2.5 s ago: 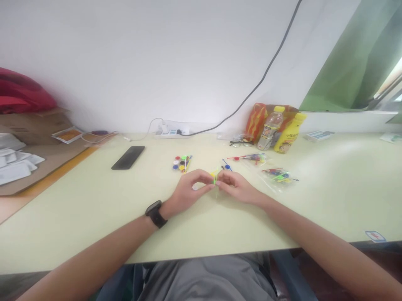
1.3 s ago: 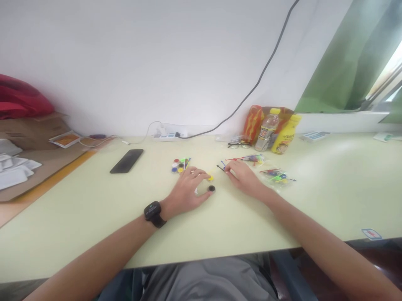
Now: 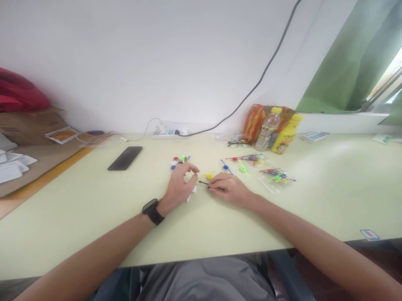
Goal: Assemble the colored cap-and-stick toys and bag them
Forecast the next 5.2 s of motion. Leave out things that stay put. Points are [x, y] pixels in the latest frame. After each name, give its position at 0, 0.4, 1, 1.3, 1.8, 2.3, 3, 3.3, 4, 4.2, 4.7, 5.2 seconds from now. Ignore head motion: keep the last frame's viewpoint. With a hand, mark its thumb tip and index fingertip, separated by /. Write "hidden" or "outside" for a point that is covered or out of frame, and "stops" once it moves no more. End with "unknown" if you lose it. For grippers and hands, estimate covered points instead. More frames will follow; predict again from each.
red cap-and-stick toy: [235, 159] [235, 159] [233, 159] [213, 175] stops
blue cap-and-stick toy: [225, 167] [225, 167] [225, 167] [215, 180] stops
clear plastic bag: [223, 137] [223, 137] [223, 137] [223, 137] [223, 137] [229, 129] [215, 145] [207, 132] [210, 137] [209, 133] [204, 132] [208, 137]
left hand: [194, 174]/[197, 174] [199, 177]/[200, 174] [216, 198]/[212, 170] [221, 200]/[213, 162] [221, 194]/[217, 167] [213, 147]/[207, 125] [203, 121]/[199, 129] [187, 120]/[182, 124] [215, 148]/[210, 152] [208, 133]/[207, 140] [199, 129]/[190, 134] [201, 126]/[201, 129]
right hand: [210, 189]/[208, 193] [210, 192]/[210, 195] [232, 165]/[230, 160] [221, 177]/[214, 171] [241, 146]/[238, 144] [245, 126]/[241, 124] [220, 137]/[216, 130] [227, 130]/[222, 122] [217, 136]/[212, 126] [217, 134]/[212, 108] [210, 159]/[206, 118] [218, 147]/[206, 133]

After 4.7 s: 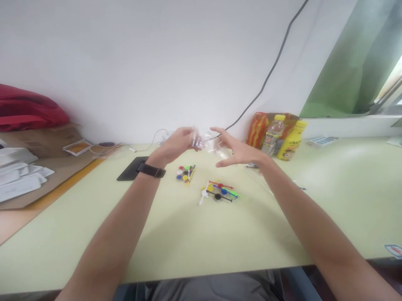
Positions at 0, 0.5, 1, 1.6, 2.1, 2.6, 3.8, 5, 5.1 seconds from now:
red cap-and-stick toy: [220, 186] [220, 186] [220, 186] [227, 181] [222, 130] [218, 144] [206, 169] [197, 163] [198, 163]
clear plastic bag: [209, 142] [213, 146] [202, 144] [201, 153] [214, 162] [215, 164] [206, 162] [198, 154] [198, 154]
left hand: [204, 140]/[196, 144] [206, 137]/[206, 140] [197, 132]/[192, 134] [196, 149]/[194, 152] [210, 158]/[211, 159] [213, 157]/[215, 160] [205, 152]/[206, 154] [194, 143]/[194, 144] [194, 143]/[195, 145]
right hand: [216, 168]/[210, 129] [223, 156]/[211, 142] [225, 179]/[219, 171] [220, 182]/[220, 179] [226, 122]/[228, 122] [217, 133]/[217, 139] [222, 179]/[219, 177] [216, 186]/[213, 185] [214, 187]/[212, 186]

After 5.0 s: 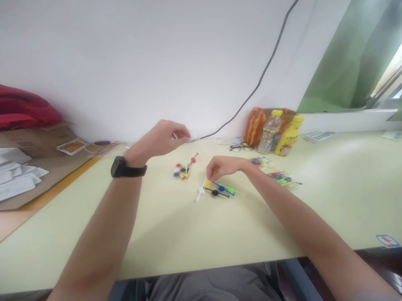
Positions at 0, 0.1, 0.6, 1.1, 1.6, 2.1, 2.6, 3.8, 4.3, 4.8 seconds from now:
red cap-and-stick toy: [193, 160] [193, 160] [190, 180] [190, 180] [190, 180] [188, 180] [187, 176] [204, 172] [200, 171] [191, 163]
yellow cap-and-stick toy: [208, 185] [208, 185] [207, 185] [207, 186] [206, 186] [207, 186] [207, 185] [221, 129] [200, 167] [190, 160]
clear plastic bag: [193, 150] [193, 151] [189, 173] [189, 173] [189, 173] [187, 174] [187, 168] [202, 163] [198, 161] [191, 153]
left hand: [189, 139]/[190, 141] [189, 140]/[190, 141] [189, 141]/[189, 142] [189, 147]/[190, 147] [191, 159]/[192, 155] [189, 160]/[190, 160] [189, 152]/[190, 153] [202, 150]/[203, 153] [198, 147]/[197, 150] [194, 141]/[192, 144]
right hand: [212, 183]/[210, 182] [210, 184]/[208, 183] [209, 187]/[205, 187] [210, 188]/[206, 186] [208, 191]/[206, 187] [213, 183]/[210, 185] [211, 184]/[208, 182] [209, 133]/[217, 136] [218, 144]/[219, 150] [201, 190]/[203, 186]

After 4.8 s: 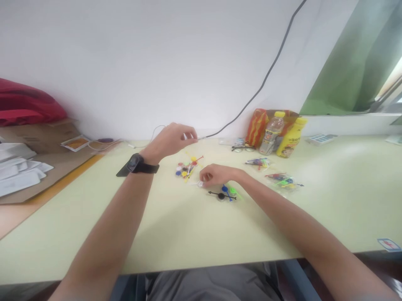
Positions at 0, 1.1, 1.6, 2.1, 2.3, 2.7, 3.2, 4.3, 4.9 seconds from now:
green cap-and-stick toy: [233, 191] [233, 191] [233, 191] [233, 191] [233, 191] [233, 191] [231, 191] [251, 160] [233, 154]
black stick: [222, 196] [222, 196] [222, 196] [222, 196] [222, 196] [222, 196] [219, 194] [243, 154] [218, 155]
black round cap: [221, 196] [221, 196] [221, 196] [221, 196] [221, 196] [221, 196] [220, 195] [244, 154] [219, 155]
red cap-and-stick toy: [195, 162] [209, 172] [210, 172] [219, 163] [214, 162] [210, 182] [203, 177] [205, 180] [208, 186]
blue cap-and-stick toy: [225, 189] [225, 189] [225, 189] [225, 189] [225, 189] [225, 189] [224, 189] [241, 158] [224, 157]
yellow cap-and-stick toy: [193, 159] [207, 168] [208, 168] [214, 161] [209, 160] [204, 179] [196, 175] [199, 180] [201, 184]
white cap-and-stick toy: [200, 184] [219, 147] [214, 161] hidden hidden hidden hidden hidden hidden
clear plastic bag: [195, 152] [209, 163] [210, 163] [218, 154] [210, 148] [209, 170] [202, 165] [204, 171] [207, 176]
left hand: [197, 141]/[195, 143] [212, 153]/[211, 155] [213, 151]/[212, 154] [210, 138]/[201, 113] [214, 166]/[209, 146] [215, 189]/[213, 184] [207, 180]/[202, 177] [209, 185]/[206, 182] [211, 188]/[209, 183]
right hand: [203, 189]/[205, 185] [217, 150]/[217, 148] [217, 150]/[216, 153] [225, 144]/[222, 148] [226, 143]/[219, 147] [236, 150]/[223, 151] [227, 195]/[233, 192] [250, 160]/[247, 161] [230, 156]/[242, 158]

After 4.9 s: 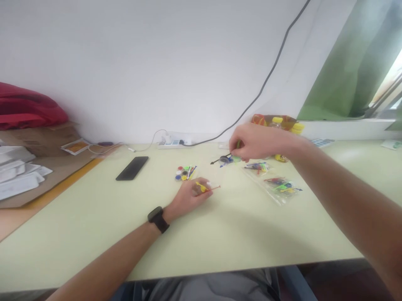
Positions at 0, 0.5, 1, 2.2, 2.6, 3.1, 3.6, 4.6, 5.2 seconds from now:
green cap-and-stick toy: [235, 158] [215, 167] [211, 181] [230, 181] [245, 175] [231, 196] [221, 198] stops
black stick: [222, 159] [205, 175] [201, 182] [223, 178] [237, 169] [222, 193] [212, 201] [209, 202] [207, 196]
black round cap: [224, 159] [205, 177] [202, 183] [221, 182] [237, 173] [222, 197] [212, 200] [210, 205] [208, 199]
red cap-and-stick toy: [210, 190] [210, 188] [210, 188] [224, 191] [242, 195] [228, 208] [219, 211] [220, 214] [216, 214]
blue cap-and-stick toy: [228, 161] [209, 178] [209, 183] [234, 187] [248, 184] [237, 202] [227, 205] [226, 207] [223, 208]
yellow cap-and-stick toy: [203, 188] [203, 188] hidden [219, 187] [237, 183] [223, 205] [215, 207] [215, 210] [211, 208]
clear plastic bag: [209, 180] [209, 179] [209, 180] [226, 181] [240, 179] [229, 195] [220, 201] [218, 203] [216, 200]
left hand: [213, 192]/[210, 188] [215, 192]/[212, 185] [217, 190]/[214, 184] [213, 184]/[214, 176] [213, 188]/[213, 171] [212, 187]/[212, 170] [217, 191]/[218, 186] [211, 189]/[201, 191] [204, 177]/[205, 175]
right hand: [232, 160]/[244, 162] [214, 160]/[215, 158] [221, 154]/[217, 149] [229, 171]/[227, 176] [239, 162]/[237, 166] [234, 166]/[232, 172] [224, 176]/[222, 182] [220, 179]/[222, 181] [226, 176]/[222, 176]

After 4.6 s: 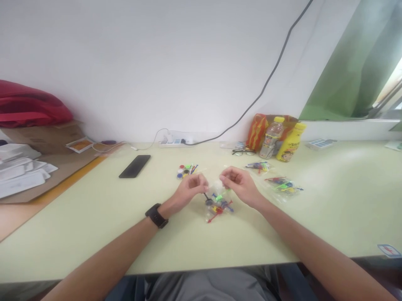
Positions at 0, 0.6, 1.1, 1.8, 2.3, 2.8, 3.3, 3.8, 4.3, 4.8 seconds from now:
black stick: [209, 200] [206, 194] [206, 194] [206, 191] [205, 190] [207, 189] [208, 187] [209, 193] [208, 198] hidden
black round cap: [209, 202] [207, 197] [206, 196] [206, 194] [205, 194] [208, 192] [209, 190] [209, 195] [208, 200] hidden
red cap-and-stick toy: [219, 212] [215, 211] [213, 211] [214, 208] [213, 207] [216, 204] [217, 202] [217, 207] [213, 215] hidden
blue cap-and-stick toy: [224, 205] [221, 206] [220, 205] [220, 203] [219, 202] [222, 199] [223, 196] [223, 201] [222, 209] hidden
yellow cap-and-stick toy: [214, 208] [211, 205] [209, 205] [210, 202] [209, 202] [211, 199] [213, 198] [213, 203] [210, 208] hidden
clear plastic bag: [217, 201] [216, 198] [215, 197] [214, 195] [214, 194] [216, 194] [216, 192] [216, 197] [215, 204] [245, 190]
left hand: [210, 188]/[201, 189] [204, 176]/[205, 174] [207, 179]/[205, 173] [203, 174]/[204, 175] [206, 177]/[205, 175] [205, 179]/[205, 177] [206, 178]/[205, 179] [211, 184]/[210, 179] [213, 188]/[211, 190] [181, 159]/[178, 158]
right hand: [219, 178]/[222, 180] [226, 175]/[221, 175] [222, 178]/[221, 172] [225, 174]/[222, 174] [222, 176]/[222, 173] [224, 175]/[224, 175] [223, 175]/[223, 175] [218, 184]/[219, 181] [216, 186]/[218, 192] [247, 198]/[244, 202]

